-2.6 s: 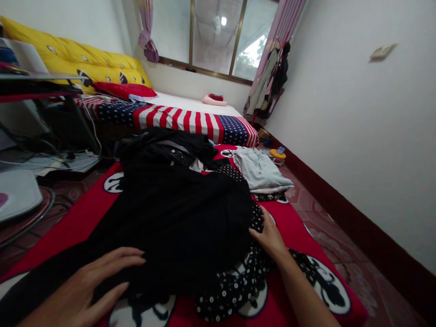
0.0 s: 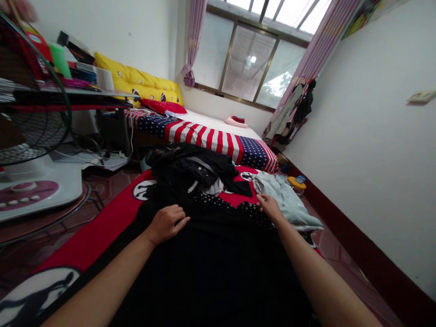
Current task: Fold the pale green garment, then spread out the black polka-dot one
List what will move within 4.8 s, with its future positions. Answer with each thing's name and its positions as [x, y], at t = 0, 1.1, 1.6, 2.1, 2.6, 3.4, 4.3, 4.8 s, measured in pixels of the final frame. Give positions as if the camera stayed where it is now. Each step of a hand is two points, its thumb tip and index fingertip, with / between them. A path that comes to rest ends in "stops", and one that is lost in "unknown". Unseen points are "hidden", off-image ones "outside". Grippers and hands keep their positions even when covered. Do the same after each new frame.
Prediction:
black garment with polka-dot sleeves: [208, 268] hidden [199, 273] [196, 282] [205, 293] [202, 268] [206, 270] [202, 275]
left hand: [189, 218]/[184, 222] [190, 218]/[195, 202] [191, 219]/[194, 208] [188, 219]/[193, 206] [188, 218]/[193, 206] [188, 218]/[193, 206] [188, 218]/[192, 207] [187, 220]/[191, 201]

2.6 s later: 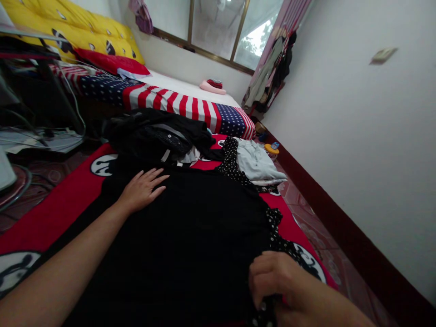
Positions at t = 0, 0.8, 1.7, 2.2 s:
black garment with polka-dot sleeves: [181, 241] [179, 224] [185, 226] [181, 230]
right hand: [263, 301]/[262, 315] [277, 218]/[279, 219] [316, 199]/[311, 187] [231, 244]/[226, 227]

